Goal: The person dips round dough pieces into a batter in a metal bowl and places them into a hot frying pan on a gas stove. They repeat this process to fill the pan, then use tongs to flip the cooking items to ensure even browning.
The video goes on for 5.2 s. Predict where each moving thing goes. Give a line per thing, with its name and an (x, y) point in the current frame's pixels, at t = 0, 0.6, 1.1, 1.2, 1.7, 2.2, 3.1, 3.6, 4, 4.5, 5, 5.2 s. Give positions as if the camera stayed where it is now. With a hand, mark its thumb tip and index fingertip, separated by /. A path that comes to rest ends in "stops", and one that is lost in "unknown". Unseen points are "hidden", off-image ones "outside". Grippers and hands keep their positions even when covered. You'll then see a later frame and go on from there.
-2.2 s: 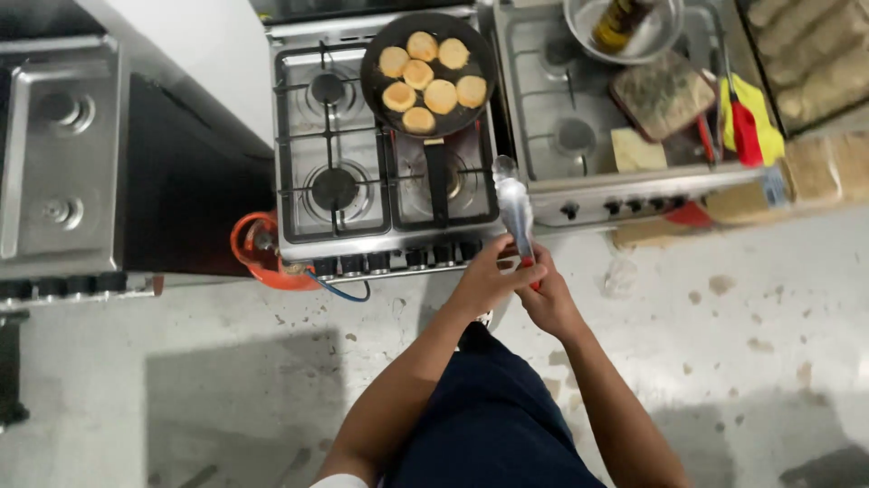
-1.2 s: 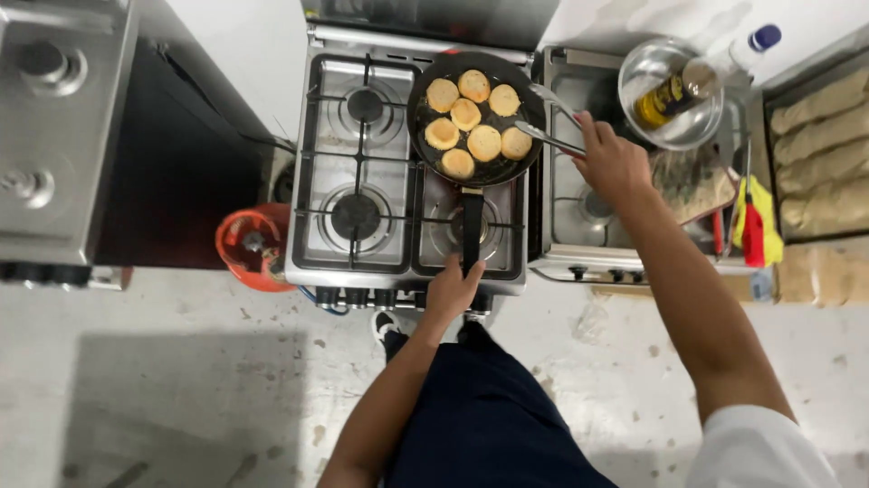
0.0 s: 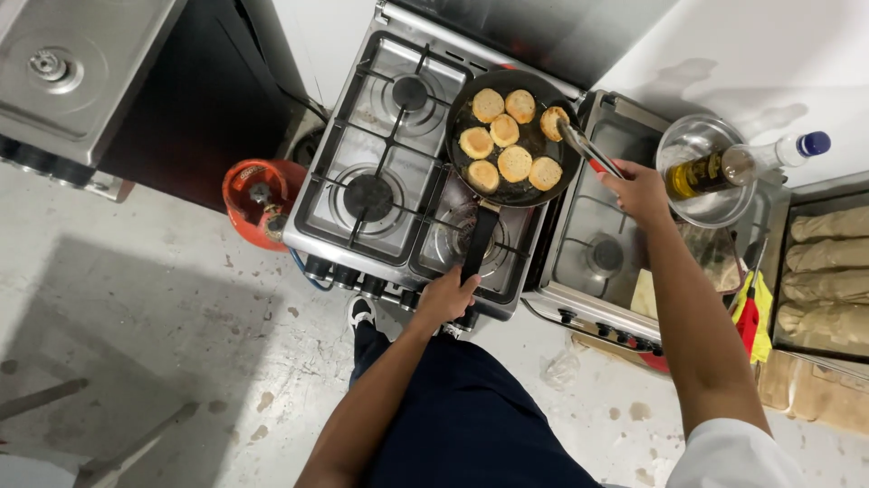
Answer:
metal tongs with red handles: (588, 149) (595, 142) (553, 126) (552, 122) (563, 127) (583, 122) (535, 154) (529, 152) (543, 157) (584, 137) (568, 136) (559, 150)
right hand: (600, 176)/(606, 164) (605, 173)/(617, 159) (573, 151)/(573, 116) (569, 150)/(572, 116) (576, 153)/(585, 144) (584, 144)/(603, 140) (544, 188)/(563, 144) (544, 187)/(552, 149) (547, 182)/(563, 158) (582, 163)/(597, 145) (576, 159)/(589, 162) (575, 166)/(577, 174)

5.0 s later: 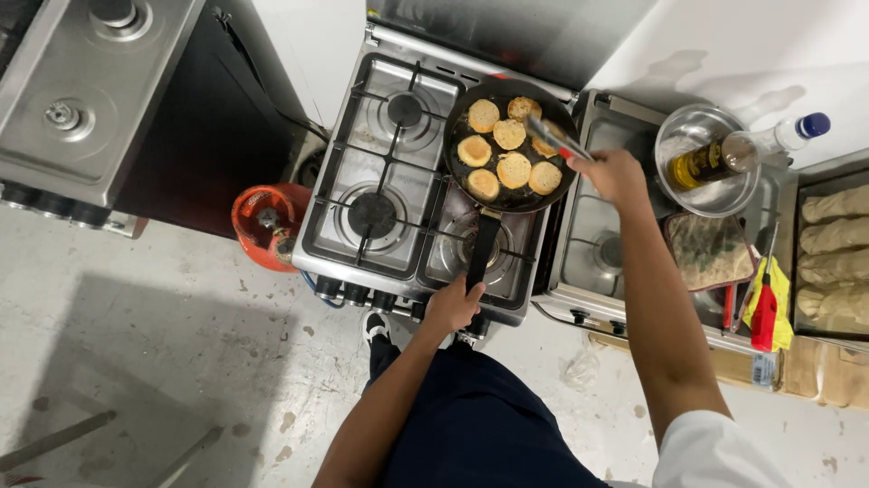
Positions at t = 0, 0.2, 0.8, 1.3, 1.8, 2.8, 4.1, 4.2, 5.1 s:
metal tongs with red handles: (559, 141) (552, 155) (556, 154) (549, 156) (535, 133) (523, 135) (508, 134) (515, 126) (537, 194)
round golden dough piece: (509, 134) (509, 134) (528, 126) (507, 135) stops
left hand: (483, 285)/(473, 293) (483, 286)/(473, 292) (483, 286)/(474, 293) (484, 286)/(475, 293) (486, 287)/(478, 294) (499, 259)/(500, 265) (491, 262)/(492, 268) (489, 262)/(490, 269) (481, 270)/(488, 273)
right hand: (569, 162)/(583, 164) (569, 170)/(571, 177) (561, 180)/(577, 159) (555, 182)/(569, 157) (557, 150)/(554, 130) (546, 164)/(548, 126) (515, 158)/(531, 126) (522, 157)/(539, 120) (544, 229)/(559, 199)

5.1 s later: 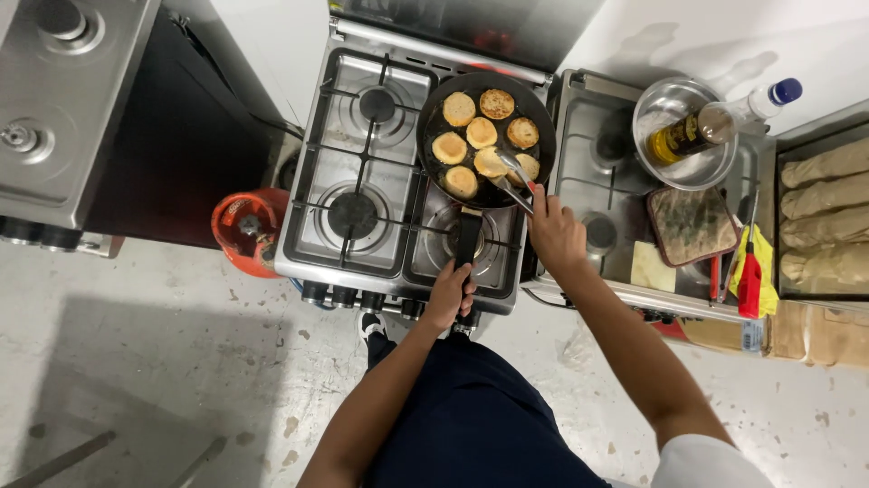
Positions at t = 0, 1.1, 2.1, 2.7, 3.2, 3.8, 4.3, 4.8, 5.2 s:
metal tongs with red handles: (517, 183) (551, 189) (567, 169) (547, 165) (509, 112) (494, 98) (478, 159) (462, 159) (477, 153)
black frying pan: (486, 140) (486, 142) (486, 143) (466, 143) stops
left hand: (466, 265)/(475, 267) (467, 266)/(475, 268) (465, 264)/(474, 275) (455, 261)/(462, 281) stops
right hand: (527, 218)/(539, 186) (556, 214)/(569, 190) (577, 194)/(589, 173) (554, 190)/(568, 168) (520, 140)/(530, 113) (511, 121)/(512, 100) (511, 181)/(501, 149) (494, 178)/(485, 148) (495, 176)/(496, 138)

